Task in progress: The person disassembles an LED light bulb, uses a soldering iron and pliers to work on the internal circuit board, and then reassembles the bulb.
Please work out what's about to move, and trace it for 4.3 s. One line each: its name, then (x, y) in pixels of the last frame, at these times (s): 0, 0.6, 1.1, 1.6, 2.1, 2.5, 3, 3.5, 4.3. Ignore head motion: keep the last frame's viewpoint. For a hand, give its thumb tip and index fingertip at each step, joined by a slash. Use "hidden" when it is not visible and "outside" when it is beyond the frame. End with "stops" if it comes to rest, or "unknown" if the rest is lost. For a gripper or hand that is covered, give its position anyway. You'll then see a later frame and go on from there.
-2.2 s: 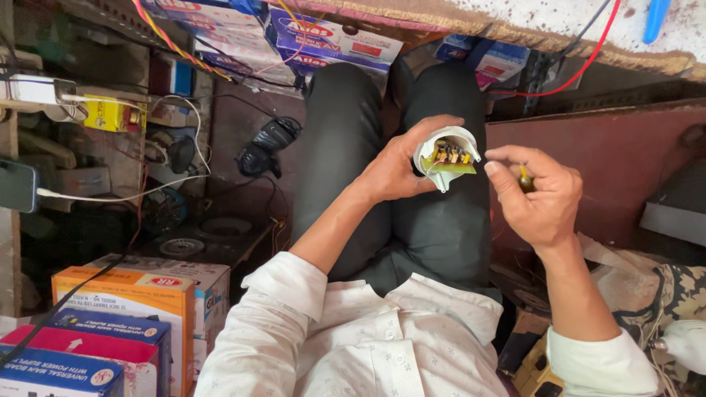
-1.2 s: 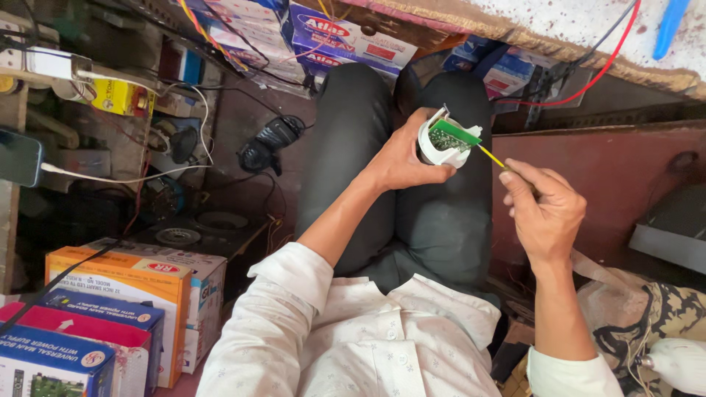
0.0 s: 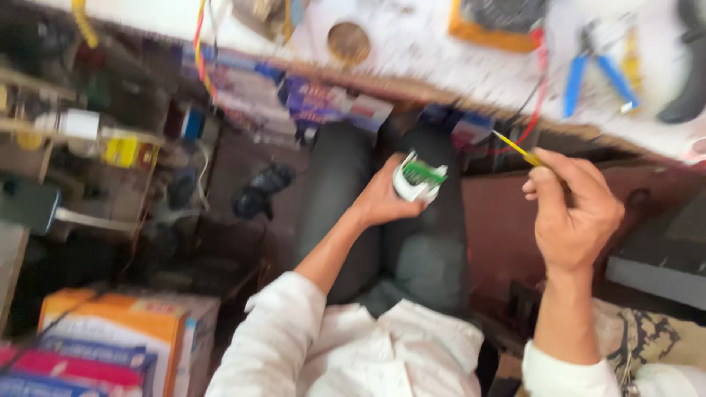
thin yellow screwdriver: (527, 156) (439, 178) (409, 164) (408, 164) (409, 164) (411, 170) (466, 166) (532, 196) (629, 127)
left hand: (424, 203)/(417, 162) (429, 206)/(421, 164) (425, 210)/(428, 167) (426, 211)/(429, 171) (427, 212)/(430, 173) (427, 213)/(429, 169) (424, 216)/(431, 168) (423, 217)/(432, 167) (430, 213)/(424, 158)
right hand: (533, 170)/(534, 155) (459, 179)/(457, 171) (432, 154)/(418, 150) (424, 158)/(418, 150) (421, 155)/(416, 150) (416, 157)/(415, 155) (499, 169)/(501, 162) (543, 210)/(531, 194) (603, 153)/(611, 146)

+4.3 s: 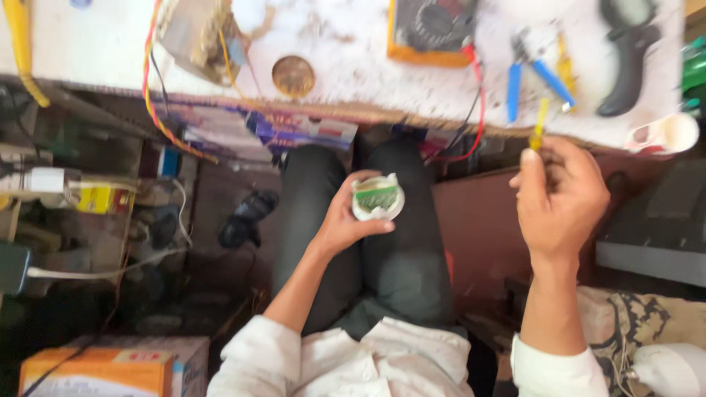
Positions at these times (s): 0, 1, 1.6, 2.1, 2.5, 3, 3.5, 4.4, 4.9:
white LED bulb housing with circuit board: (377, 198) (217, 281) (193, 288) (236, 216) (234, 205) (253, 188) (260, 190) stops
thin yellow screwdriver: (537, 132) hidden (488, 68) stops
yellow soldering iron: (21, 39) (21, 39) (225, 76) (394, 140) (389, 131) (396, 245) (360, 248) stops
left hand: (390, 227)/(378, 175) (235, 304)/(208, 254) (134, 301)/(179, 253) (224, 218)/(221, 196) (213, 203)/(221, 189) (238, 184)/(248, 168) (251, 188)/(263, 174) stops
right hand: (529, 155)/(535, 146) (108, 96)/(33, 55) (259, 69)/(278, 62) (388, 131)/(382, 125) (386, 129)/(383, 102) (403, 242)/(395, 228) (362, 249)/(356, 235) (354, 247)/(347, 234) (360, 246)/(353, 234)

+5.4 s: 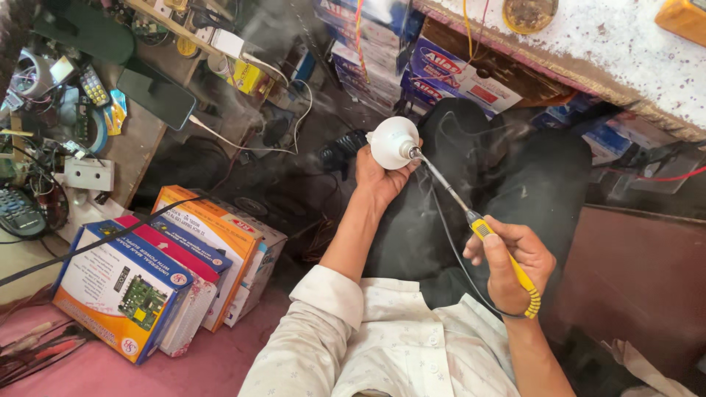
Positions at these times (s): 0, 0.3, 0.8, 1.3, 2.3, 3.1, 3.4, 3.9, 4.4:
white LED bulb housing with circuit board: (395, 142) (394, 142) (394, 142) (394, 143) (508, 173) (501, 183) (514, 190) (507, 192) (505, 191)
yellow soldering iron: (488, 236) (483, 241) (479, 241) (478, 242) (623, 327) (598, 311) (606, 305) (614, 299) (644, 270)
left hand: (385, 137)/(401, 127) (383, 137)/(400, 126) (382, 137)/(401, 126) (383, 137)/(402, 126) (496, 167)/(518, 163) (478, 203)/(487, 221) (515, 205)/(518, 159) (506, 210)/(520, 183) (500, 208)/(511, 187)
right hand: (491, 236)/(486, 223) (483, 242)/(481, 228) (480, 242)/(478, 228) (479, 243)/(477, 229) (638, 344)/(643, 324) (612, 331)/(614, 306) (642, 327)/(609, 293) (634, 312)/(618, 289) (677, 274)/(649, 255)

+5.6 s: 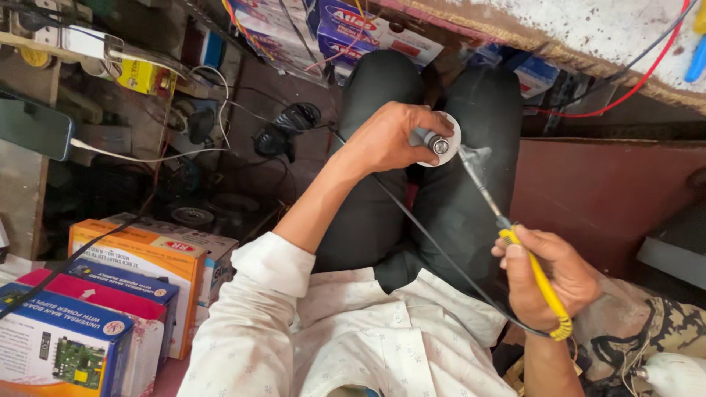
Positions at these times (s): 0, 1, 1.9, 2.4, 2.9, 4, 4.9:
thin yellow screwdriver: outside outside outside outside outside (564, 94) outside
yellow soldering iron: (520, 249) (505, 248) (303, 115) outside outside stops
left hand: (434, 162)/(448, 133) (436, 161)/(453, 131) (318, 163)/(310, 128) outside unknown
right hand: (519, 242)/(522, 229) (501, 241)/(507, 229) (295, 160)/(315, 81) (675, 119)/(690, 107) outside (563, 111)/(568, 87) outside

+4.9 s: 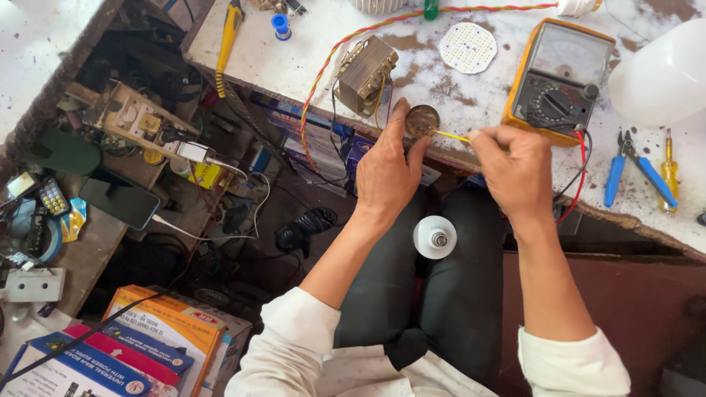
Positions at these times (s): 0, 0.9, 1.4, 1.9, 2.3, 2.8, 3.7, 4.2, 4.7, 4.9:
thin yellow screwdriver: (461, 139) (457, 255) (455, 256) (455, 254) (450, 253) (446, 253) (521, 227) hidden hidden hidden
yellow soldering iron: (229, 35) (229, 35) (229, 35) (229, 35) (229, 35) (229, 35) (229, 35) (229, 35) (240, 22) (308, 160)
left hand: (426, 142)/(401, 99) (430, 253)/(429, 229) (432, 250)/(429, 230) (431, 250)/(428, 229) (432, 249)/(429, 229) (431, 249)/(427, 229) (420, 245)/(423, 229) (247, 67)/(224, 51) (247, 57)/(232, 52) (319, 196)/(298, 182)
right hand: (477, 134)/(474, 138) (461, 260)/(462, 252) (461, 262)/(462, 254) (463, 261)/(463, 254) (457, 260)/(458, 252) (454, 262)/(456, 254) (530, 239)/(527, 237) unknown

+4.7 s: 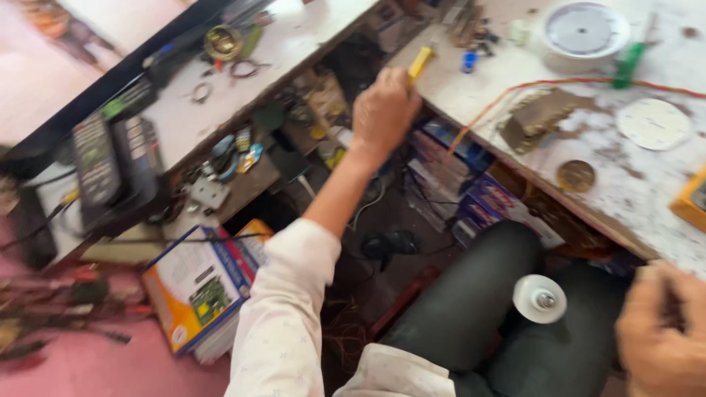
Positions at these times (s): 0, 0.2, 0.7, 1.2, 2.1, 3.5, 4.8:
white LED bulb housing with circuit board: (539, 299) (539, 299) (517, 306) (521, 307) stops
yellow soldering iron: (418, 64) (439, 186) (541, 332) outside outside outside outside
left hand: (413, 91)/(403, 84) (440, 217)/(426, 199) (508, 324)/(502, 307) (510, 327)/(525, 292) (520, 321)/(532, 304) stops

